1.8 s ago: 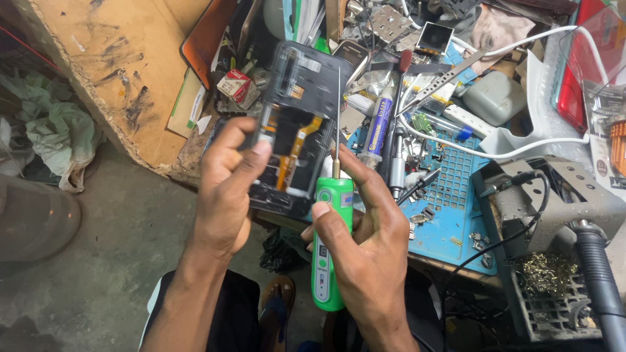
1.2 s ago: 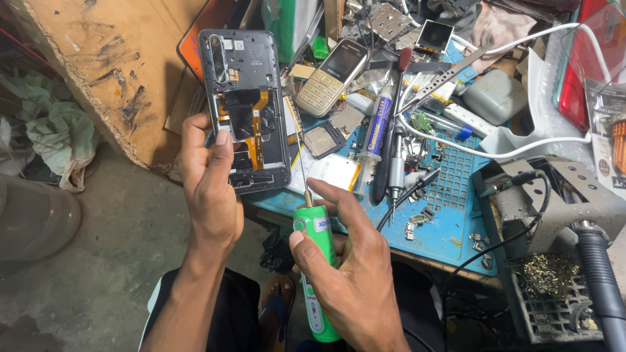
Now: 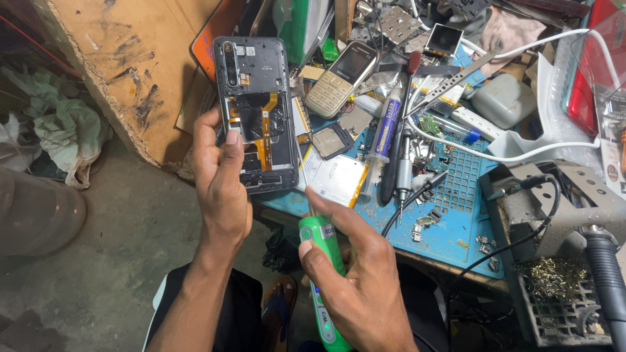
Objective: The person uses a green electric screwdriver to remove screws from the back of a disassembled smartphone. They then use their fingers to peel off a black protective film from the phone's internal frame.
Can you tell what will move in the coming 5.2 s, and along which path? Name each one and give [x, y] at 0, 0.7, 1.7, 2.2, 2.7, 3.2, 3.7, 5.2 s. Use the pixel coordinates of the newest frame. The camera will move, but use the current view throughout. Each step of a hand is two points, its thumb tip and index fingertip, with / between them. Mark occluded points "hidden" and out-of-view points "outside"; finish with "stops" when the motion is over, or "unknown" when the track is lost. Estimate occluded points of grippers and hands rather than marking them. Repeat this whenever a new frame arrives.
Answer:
disassembled black smartphone: [255, 114] [252, 114] [236, 109] [238, 111] [241, 112] [240, 122] stops
green electric screwdriver: [325, 274] [322, 271] [329, 287] [320, 288] [306, 265] [318, 259] [328, 275] [333, 276]
left hand: [235, 128]/[237, 106] [231, 133]/[230, 112] [241, 139]/[208, 105] [234, 135]/[212, 105] [236, 136]/[230, 123] [229, 140]/[212, 101] [228, 141]/[203, 98] [234, 143]/[237, 122]
right hand: [306, 248]/[307, 197] [304, 245]/[318, 184] [311, 277]/[308, 220] [299, 283]/[300, 216] [291, 235]/[293, 187] [298, 231]/[316, 168] [309, 250]/[326, 211] [311, 249]/[328, 220]

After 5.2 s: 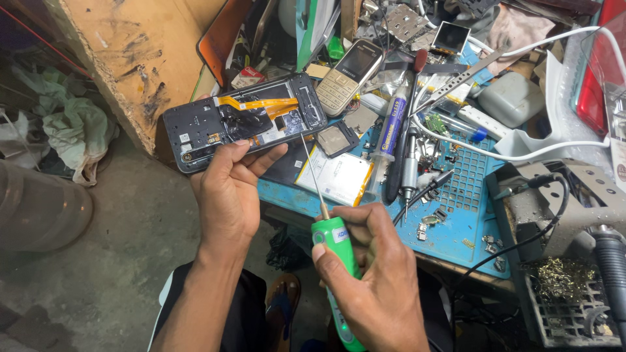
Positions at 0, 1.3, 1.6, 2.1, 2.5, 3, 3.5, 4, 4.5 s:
left hand: [240, 141]/[243, 120] [239, 144]/[217, 100] [240, 145]/[215, 100] [239, 142]/[217, 100] [239, 143]/[227, 109] [239, 141]/[242, 123] [238, 145]/[214, 101] [240, 141]/[231, 108] [239, 141]/[234, 111]

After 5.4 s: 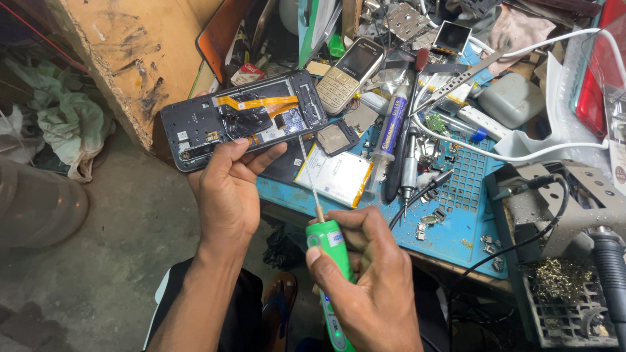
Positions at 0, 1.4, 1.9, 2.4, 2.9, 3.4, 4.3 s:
green electric screwdriver: [332, 276] [337, 274] [341, 273] [344, 273] [344, 273] [342, 273] [329, 279]
left hand: [240, 141]/[212, 95] [239, 138]/[233, 106] [236, 138]/[236, 114] [236, 141]/[234, 116] [235, 143]/[233, 116] [237, 138]/[237, 115] [240, 143]/[228, 102]
right hand: [309, 246]/[326, 216] [322, 248]/[339, 218] [321, 242]/[341, 216] [327, 245]/[342, 216] [328, 246]/[343, 216] [324, 248]/[341, 216] [308, 252]/[327, 222]

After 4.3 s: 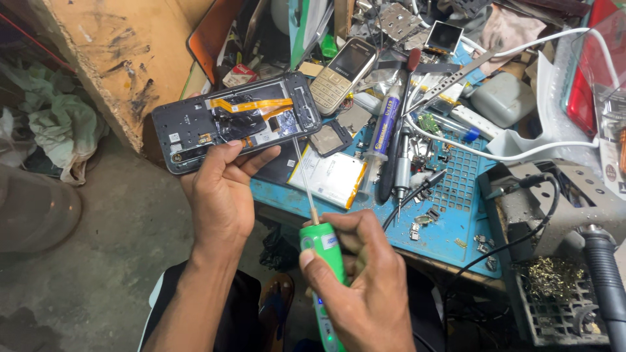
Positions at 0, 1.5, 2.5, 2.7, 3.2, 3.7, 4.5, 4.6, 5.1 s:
disassembled black smartphone: [237, 122] [243, 119] [243, 118] [245, 118] [244, 120] [244, 118] [254, 118] [254, 117] [268, 85]
green electric screwdriver: [326, 278] [313, 283] [309, 286] [313, 285] [303, 287] [302, 287] [295, 272] [297, 261] [303, 191]
left hand: [236, 142]/[223, 100] [186, 129]/[218, 98] [190, 130]/[220, 98] [192, 130]/[221, 97] [191, 129]/[227, 96] [176, 136]/[189, 88] [158, 126]/[202, 80] [157, 124]/[188, 76] [208, 107]/[204, 72]
right hand: [304, 251]/[323, 221] [292, 263]/[308, 231] [290, 271]/[304, 236] [290, 263]/[304, 234] [282, 273]/[298, 237] [278, 271]/[295, 236] [275, 255]/[289, 197] [281, 235]/[294, 170] [291, 161]/[304, 108]

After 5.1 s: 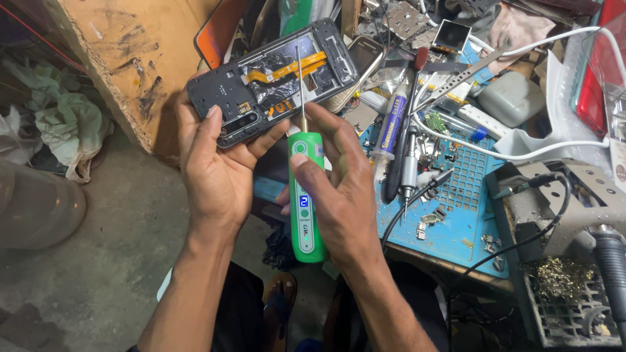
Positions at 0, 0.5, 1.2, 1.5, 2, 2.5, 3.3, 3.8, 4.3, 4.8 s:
disassembled black smartphone: [273, 84] [277, 90] [279, 93] [279, 93] [280, 92] [282, 93] stops
green electric screwdriver: [307, 190] [318, 247] [318, 270] [315, 272] [316, 272] [327, 268] stops
left hand: [214, 105]/[209, 71] [216, 116]/[203, 77] [219, 120]/[210, 86] [219, 119]/[209, 87] [220, 119]/[210, 89] stops
right hand: [296, 159]/[309, 106] [295, 228]/[308, 185] [295, 256]/[310, 219] [292, 259]/[309, 226] [292, 260]/[310, 228] [305, 251]/[324, 220] [303, 252]/[326, 220] [302, 254]/[322, 226] stops

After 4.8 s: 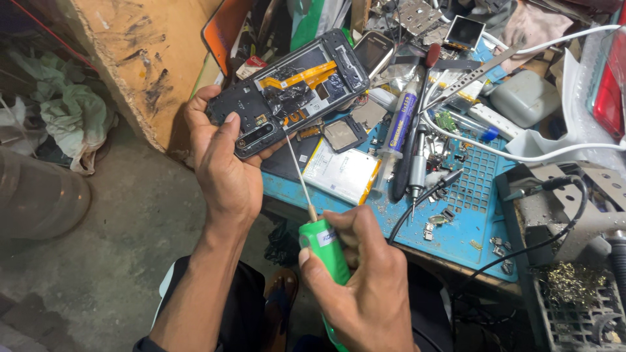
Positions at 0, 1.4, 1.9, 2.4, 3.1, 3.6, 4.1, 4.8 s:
green electric screwdriver: [328, 270] [309, 273] stops
right hand: [305, 253]/[326, 225] [287, 271]/[307, 240] stops

